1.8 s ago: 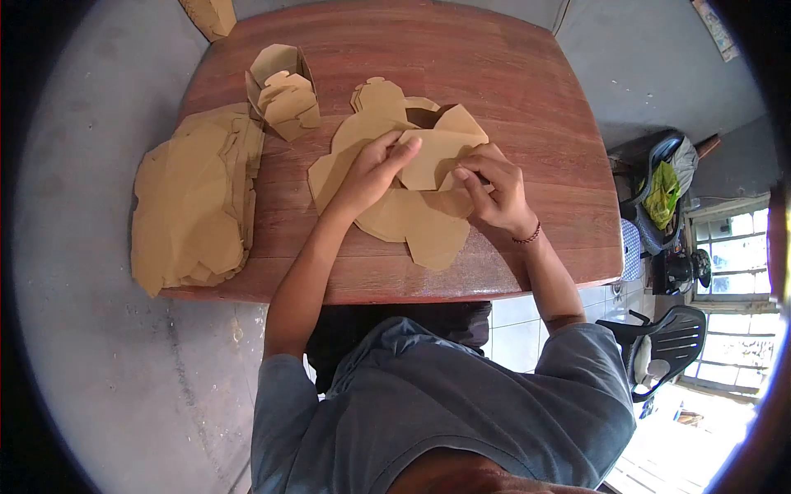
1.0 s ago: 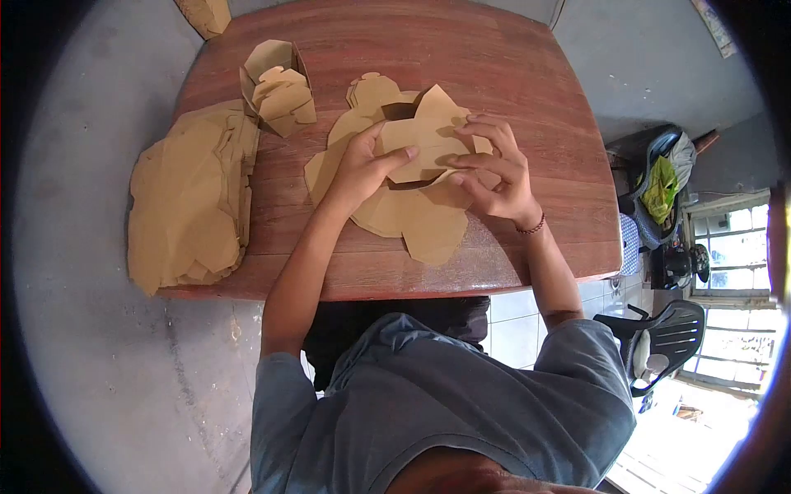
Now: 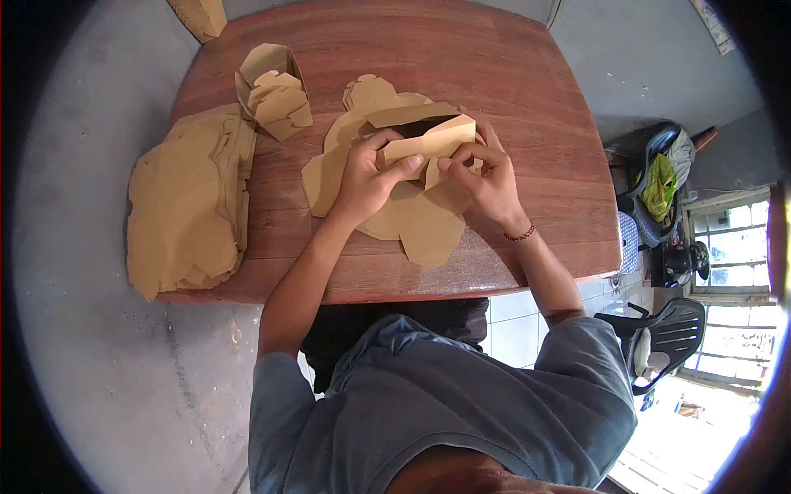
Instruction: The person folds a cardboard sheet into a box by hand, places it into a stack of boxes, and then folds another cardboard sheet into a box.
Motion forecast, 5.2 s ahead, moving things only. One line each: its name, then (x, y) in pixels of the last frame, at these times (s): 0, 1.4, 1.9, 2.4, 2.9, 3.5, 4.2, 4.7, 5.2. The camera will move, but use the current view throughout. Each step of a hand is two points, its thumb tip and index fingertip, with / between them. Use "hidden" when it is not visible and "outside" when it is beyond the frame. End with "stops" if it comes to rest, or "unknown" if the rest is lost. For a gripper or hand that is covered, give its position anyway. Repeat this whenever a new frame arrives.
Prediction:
brown cardboard takeout box: (428, 147) (434, 152) (427, 153) (418, 140) (421, 142) (412, 136) (415, 138) (404, 172) (401, 164)
left hand: (420, 156)/(414, 153) (434, 180)/(418, 131) (416, 180)/(411, 141) (411, 179)/(409, 151) (412, 177)/(409, 152) (414, 164)/(402, 123) (418, 170)/(404, 126) (391, 184)/(400, 146) (397, 197)/(412, 140)
right hand: (441, 167)/(448, 167) (479, 148)/(483, 137) (468, 174)/(452, 142) (453, 170)/(450, 154) (447, 168)/(454, 155) (419, 186)/(433, 133) (429, 185)/(436, 145) (422, 210)/(417, 172) (423, 201)/(418, 164)

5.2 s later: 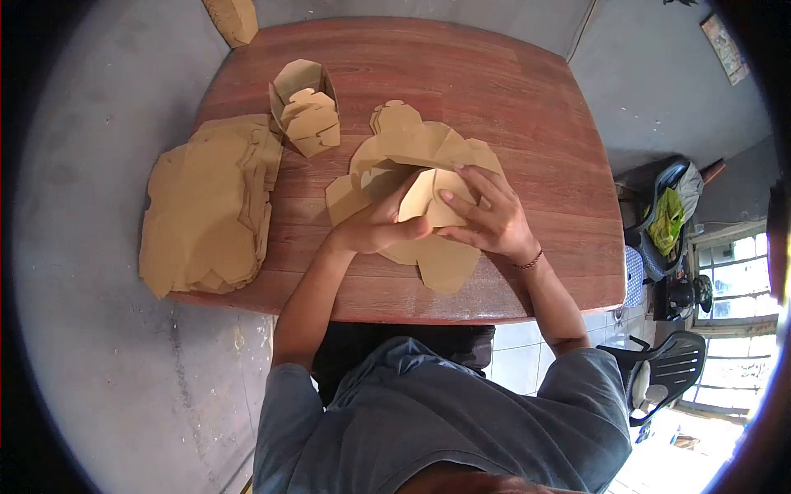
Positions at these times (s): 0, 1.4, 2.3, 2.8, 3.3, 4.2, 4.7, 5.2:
brown cardboard takeout box: (428, 194) (449, 152) (345, 22) (317, 58) (302, 79) stops
left hand: (425, 226)/(439, 171) (445, 197)/(397, 132) (310, 125)/(282, 106) (311, 128)/(303, 124) (315, 127)/(305, 124) (298, 120)/(283, 92) (300, 122)/(281, 103) (301, 122)/(273, 102)
right hand: (445, 230)/(444, 195) (459, 189)/(484, 135) (365, 27)/(368, 19) (334, 56)/(343, 48) (325, 84)/(295, 68) (320, 79)/(313, 56) (299, 106)/(307, 63) (310, 122)/(314, 80)

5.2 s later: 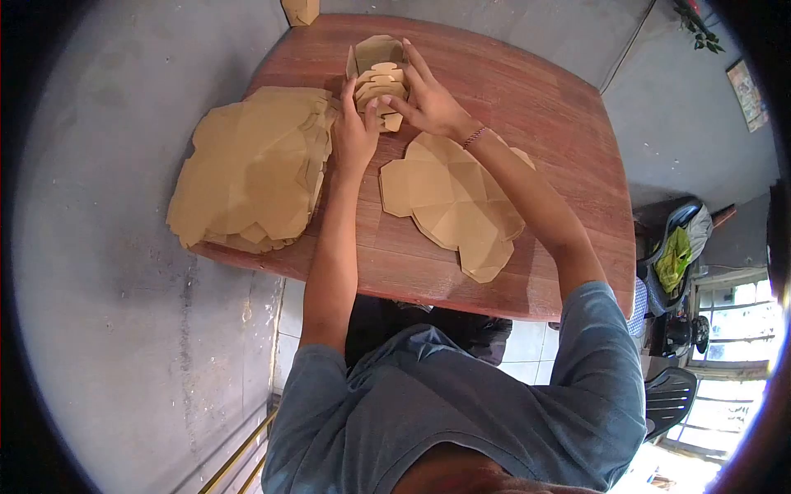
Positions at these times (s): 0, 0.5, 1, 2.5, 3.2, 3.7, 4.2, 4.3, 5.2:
die-cut brown cardboard box sheet: (455, 195) (455, 195) (455, 195) (483, 195) (515, 174) (509, 176) (494, 180) (491, 179) (516, 163)
left hand: (376, 100)/(353, 76) (380, 104)/(353, 83) (435, 156)/(412, 137) (446, 146)/(433, 131) (448, 137)/(435, 121) (420, 115)/(444, 123) (440, 139)/(433, 123) (439, 135)/(431, 117) (470, 157)/(460, 107)
right hand: (385, 101)/(392, 65) (466, 123)/(477, 81) (515, 177)/(533, 162) (540, 171)/(543, 166) (577, 159)/(579, 162) (510, 215)/(511, 215) (506, 210)/(507, 194) (518, 195)/(522, 179) (527, 206)/(519, 194)

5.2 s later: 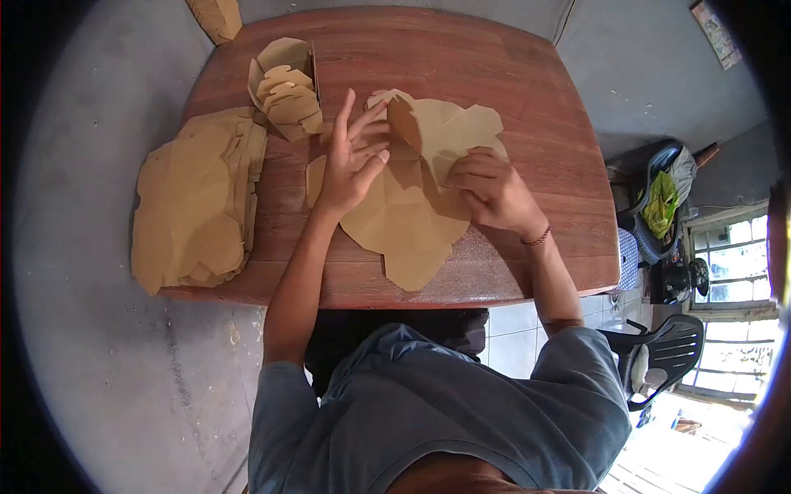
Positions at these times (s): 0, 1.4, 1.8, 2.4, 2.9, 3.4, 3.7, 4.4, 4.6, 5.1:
die-cut brown cardboard box sheet: (447, 142) (426, 160) (424, 159) (421, 156) (445, 148) (444, 146) (445, 150) (445, 147) (446, 145) (461, 121)
left hand: (387, 149)/(367, 96) (423, 179)/(421, 176) (421, 177)/(419, 172) (435, 191)/(426, 179) (415, 160)/(402, 116) (427, 178)/(438, 141) (421, 174)/(437, 140) (414, 171)/(442, 144) (422, 175)/(440, 146) (392, 140)/(395, 113)
right hand: (467, 189)/(454, 178) (442, 185)/(447, 177) (450, 191)/(445, 167) (455, 196)/(458, 180) (470, 169)/(473, 151) (454, 183)/(455, 163) (450, 187)/(450, 166) (447, 188)/(447, 165) (446, 187)/(448, 165) (463, 172)/(462, 157)

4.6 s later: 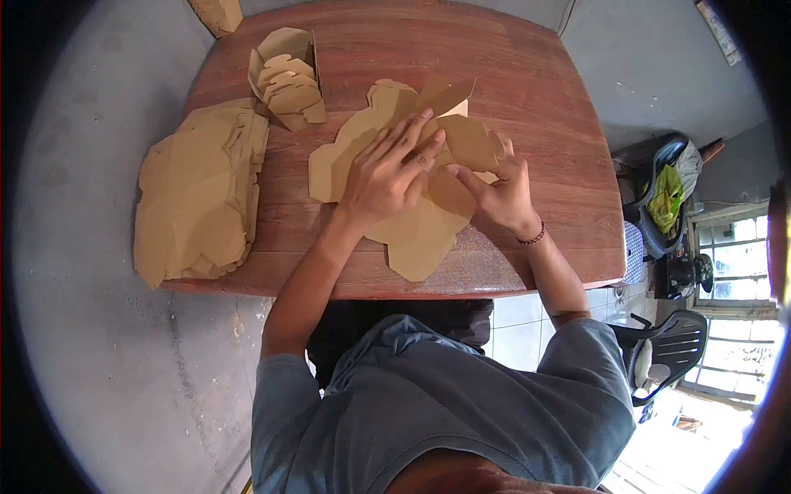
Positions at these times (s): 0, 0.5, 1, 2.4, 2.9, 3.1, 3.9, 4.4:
die-cut brown cardboard box sheet: (450, 132) (465, 108) (431, 126) (449, 160) (431, 122) (442, 125) (449, 130) (425, 149)
left hand: (425, 163)/(444, 133) (394, 127)/(398, 101) (369, 117)/(401, 117) (391, 132)/(418, 126) (359, 121)/(395, 111) (370, 116)/(401, 115) (347, 113)/(356, 99) (411, 142)/(414, 137)
right hand: (450, 175)/(452, 153) (468, 160)/(466, 144) (438, 212)/(422, 182) (430, 209)/(420, 197) (503, 141)/(515, 94) (493, 151)/(506, 101) (506, 149)/(496, 133) (441, 208)/(434, 179)

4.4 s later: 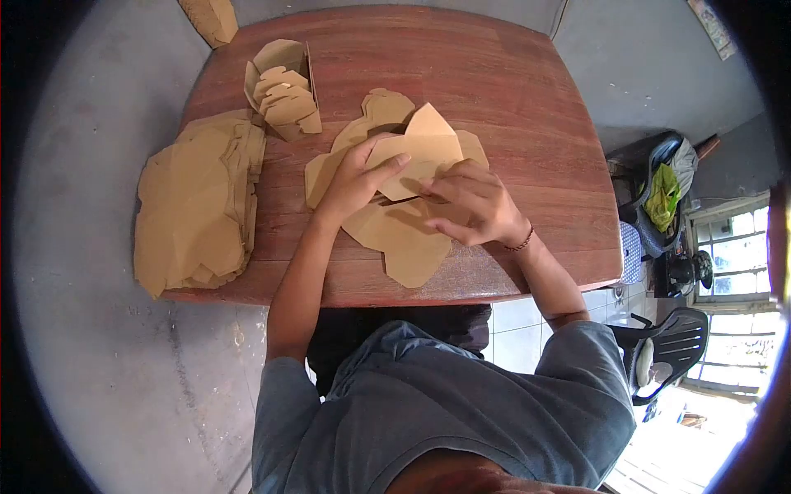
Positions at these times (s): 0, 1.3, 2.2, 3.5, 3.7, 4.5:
left hand: (405, 151)/(408, 146) (401, 157)/(404, 138) (412, 158)/(408, 154) (418, 165)/(412, 155) (425, 177)/(428, 156) (423, 176)/(414, 141)
right hand: (435, 215)/(428, 186) (455, 196)/(456, 164) (434, 178)/(451, 171) (434, 176)/(456, 141) (436, 182)/(477, 127) (464, 158)/(473, 136)

